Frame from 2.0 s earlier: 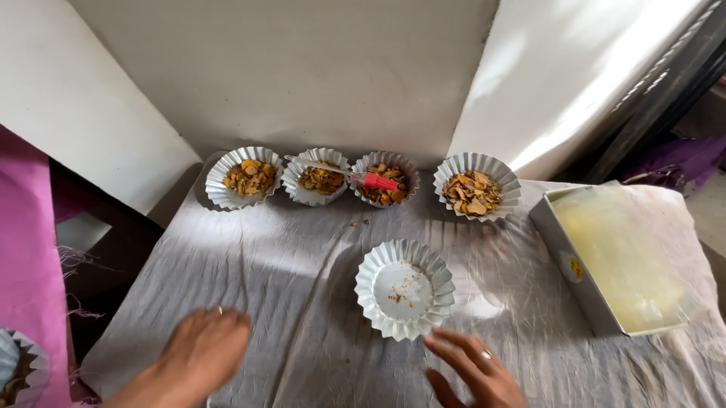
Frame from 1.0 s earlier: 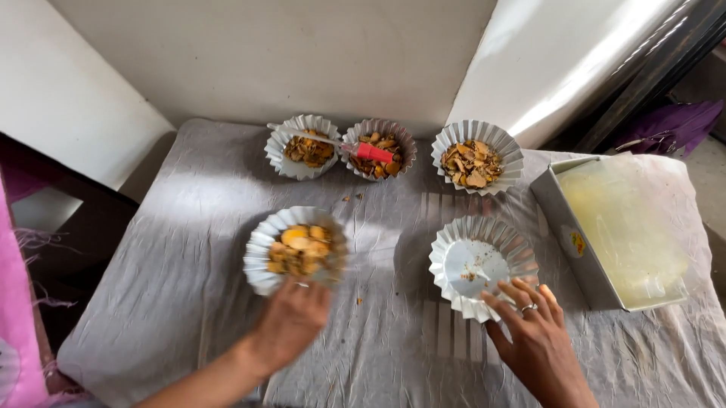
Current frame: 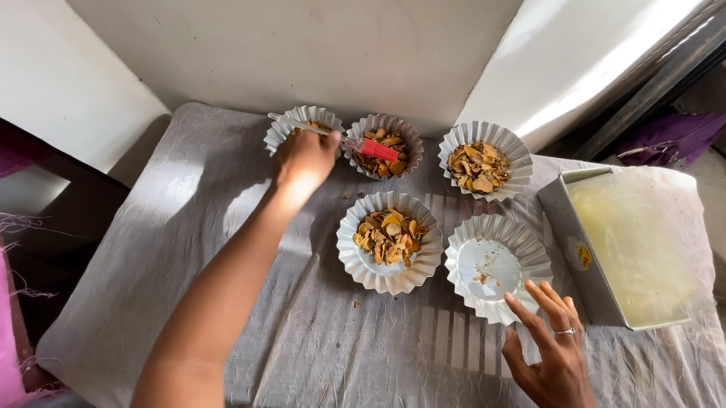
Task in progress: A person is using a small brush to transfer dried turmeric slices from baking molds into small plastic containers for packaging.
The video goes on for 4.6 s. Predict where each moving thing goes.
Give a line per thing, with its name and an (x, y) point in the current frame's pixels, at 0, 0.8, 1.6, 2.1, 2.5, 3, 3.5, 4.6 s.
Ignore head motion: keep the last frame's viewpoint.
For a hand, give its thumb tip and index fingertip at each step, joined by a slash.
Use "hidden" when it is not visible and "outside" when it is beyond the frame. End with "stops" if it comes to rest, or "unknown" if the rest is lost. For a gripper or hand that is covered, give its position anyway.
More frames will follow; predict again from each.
red silicone brush with clear handle: (343, 139) (342, 123) (367, 209) (329, 225) (376, 249) (353, 217) (357, 216) (344, 215)
dried turmeric slice: hidden hidden hidden (429, 225) (463, 229) (506, 234) (515, 235) (515, 235)
left hand: (343, 127)/(321, 160) (335, 109)/(329, 129) (388, 218)/(387, 213) (371, 215)/(372, 203) (421, 234)/(425, 219) (389, 209)/(388, 196) (390, 209)/(390, 196) (382, 206)/(380, 195)
right hand: (512, 334)/(507, 302) (497, 329)/(492, 297) (402, 211)/(399, 202) (434, 223)/(435, 213) (438, 228)/(435, 209) (496, 237)/(503, 210) (432, 222)/(439, 225) (410, 220)/(413, 220)

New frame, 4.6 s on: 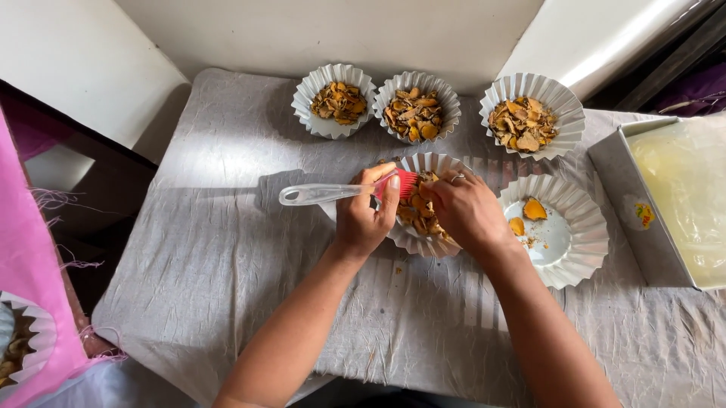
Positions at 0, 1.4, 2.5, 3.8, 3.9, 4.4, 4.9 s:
red silicone brush with clear handle: (357, 190) (366, 198) (360, 197) (360, 186) (360, 186) (364, 173) (364, 169)
left hand: (398, 180)/(395, 167) (403, 188)/(401, 172) (401, 183)/(400, 175) (401, 172)/(400, 166) (400, 171)/(398, 165) (401, 171)/(399, 161) (395, 165)/(394, 156)
right hand: (425, 193)/(428, 193) (512, 203)/(512, 189) (470, 198)/(469, 185) (452, 197)/(453, 185) (496, 201)/(503, 191) (497, 237)/(497, 210) (417, 205)/(410, 191)

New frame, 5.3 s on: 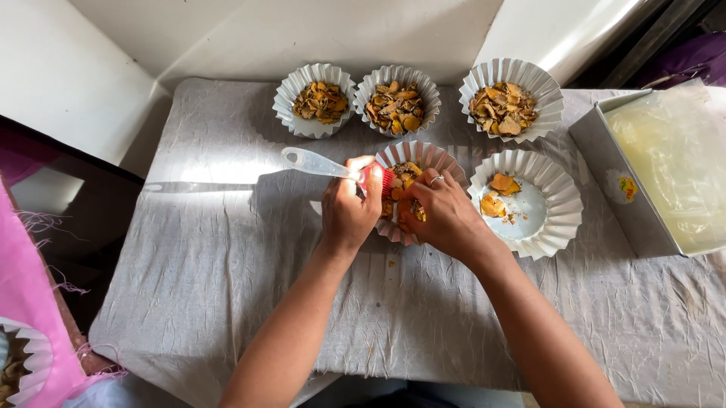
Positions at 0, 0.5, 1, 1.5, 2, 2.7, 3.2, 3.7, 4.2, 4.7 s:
red silicone brush with clear handle: (346, 171) (380, 205) (350, 195) (349, 195) (346, 186) (341, 187) (353, 192) (334, 191) (353, 194) (340, 185)
left hand: (375, 168)/(373, 161) (418, 193)/(420, 182) (389, 178)/(383, 170) (394, 180)/(389, 169) (383, 178)/(379, 164) (381, 173)/(375, 165) (392, 180)/(389, 172) (371, 169)/(370, 160) (400, 178)/(398, 170) (381, 172)/(377, 167)
right hand: (404, 215)/(406, 204) (434, 180)/(436, 180) (468, 193)/(472, 176) (421, 183)/(422, 181) (522, 183)/(525, 172) (416, 190)/(421, 186) (458, 178)/(456, 170) (407, 196)/(405, 189) (421, 188)/(422, 182) (469, 187)/(473, 173)

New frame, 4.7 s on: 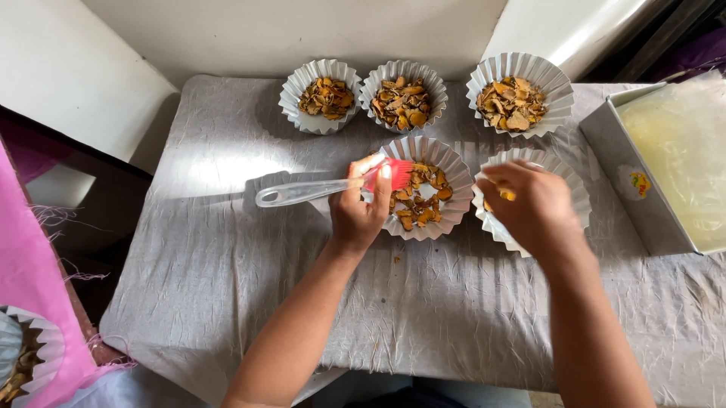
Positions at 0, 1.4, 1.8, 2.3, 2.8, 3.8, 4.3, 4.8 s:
red silicone brush with clear handle: (346, 185) (322, 181) (355, 197) (334, 191) (333, 178) (369, 210) (370, 196) (365, 192)
left hand: (387, 172)/(383, 167) (359, 160)/(355, 152) (406, 183)/(402, 171) (379, 172)/(378, 161) (370, 159)/(368, 149) (415, 190)/(413, 175) (409, 181)/(404, 165) (410, 177)/(405, 162)
right hand: (477, 186)/(482, 173) (387, 193)/(395, 188) (420, 189)/(418, 181) (505, 188)/(497, 180) (400, 182)/(405, 169) (449, 195)/(451, 185) (533, 194)/(548, 164) (429, 206)/(435, 210)

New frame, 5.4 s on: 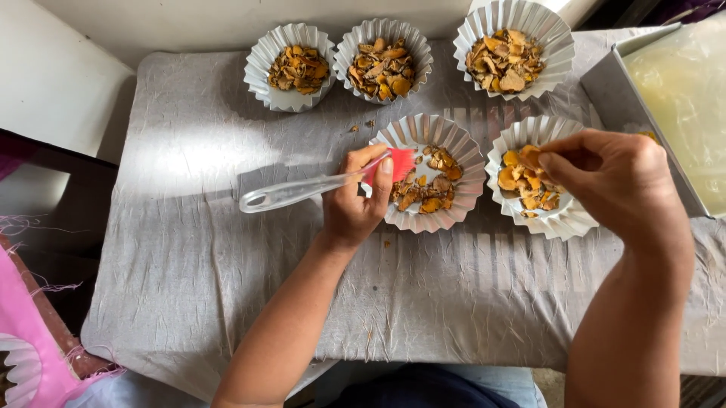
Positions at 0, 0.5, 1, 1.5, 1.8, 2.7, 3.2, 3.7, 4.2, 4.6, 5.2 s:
red silicone brush with clear handle: (340, 180) (349, 176) (354, 191) (339, 185) (341, 183) (328, 178) (308, 172) (316, 169) (327, 165) stops
left hand: (392, 163)/(391, 151) (397, 161)/(395, 149) (405, 170)/(404, 154) (386, 162)/(381, 148) (390, 162)/(387, 148) (376, 164)/(371, 141) (351, 145)/(346, 135) (357, 146)/(352, 136) (369, 153)/(365, 135) stops
right hand: (534, 159)/(540, 152) (456, 194)/(456, 185) (472, 156)/(477, 148) (417, 214)/(419, 194) (418, 197)/(420, 192) (543, 165)/(539, 143) (402, 177)/(409, 165) (400, 173)/(402, 162) (520, 142)/(528, 132) (471, 161)/(475, 149) (421, 174)/(423, 168)

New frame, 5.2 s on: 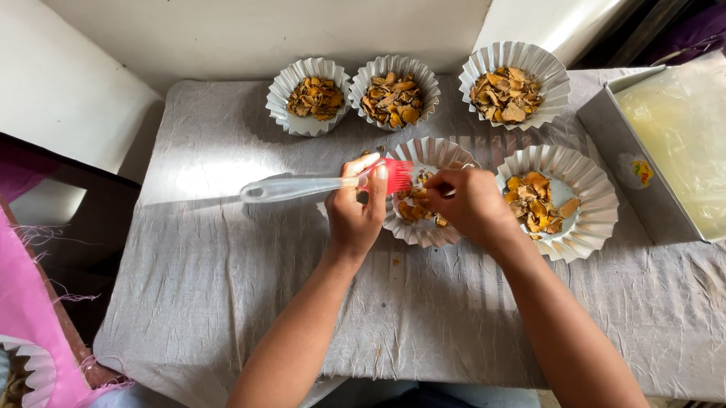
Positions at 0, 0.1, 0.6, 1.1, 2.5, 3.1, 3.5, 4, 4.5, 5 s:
red silicone brush with clear handle: (339, 182) (340, 184) (345, 182) (346, 183) (352, 184) (349, 189) (340, 184) (341, 190) (358, 187) (370, 193)
left hand: (379, 168)/(376, 159) (387, 173)/(384, 164) (387, 168)/(382, 158) (384, 175)/(382, 160) (394, 174)/(391, 167) (394, 178)/(387, 161) (382, 167)/(378, 156) (390, 176)/(386, 165) (401, 181)/(399, 166) (417, 192)/(413, 177)
right hand: (427, 195)/(428, 189) (430, 186)/(429, 176) (459, 159)/(459, 151) (503, 163)/(501, 154) (432, 159)/(433, 158) (542, 181)/(542, 173) (415, 232)/(424, 199) (427, 187)/(430, 175) (531, 194)/(535, 179) (479, 191)/(478, 181)

